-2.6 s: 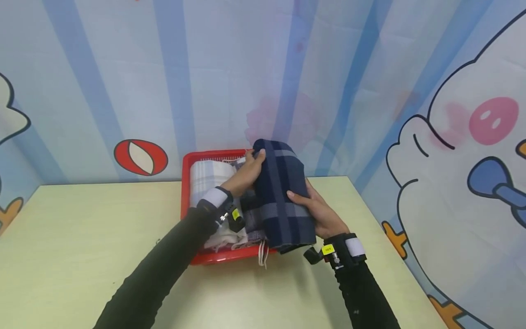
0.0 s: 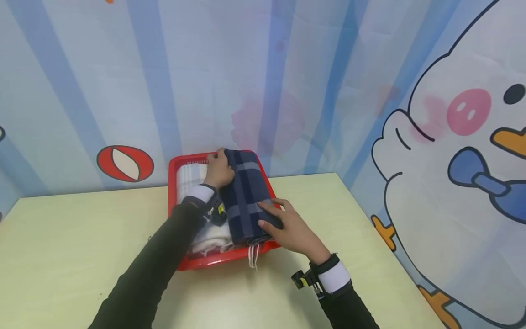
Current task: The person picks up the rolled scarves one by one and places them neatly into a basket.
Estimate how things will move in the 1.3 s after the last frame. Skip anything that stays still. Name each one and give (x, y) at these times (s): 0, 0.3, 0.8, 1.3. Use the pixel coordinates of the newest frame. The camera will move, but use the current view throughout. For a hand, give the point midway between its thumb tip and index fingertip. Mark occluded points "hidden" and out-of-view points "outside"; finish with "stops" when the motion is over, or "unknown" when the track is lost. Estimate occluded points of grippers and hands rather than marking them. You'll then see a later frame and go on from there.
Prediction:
left hand: (229, 158) (244, 164) (241, 168) (240, 167)

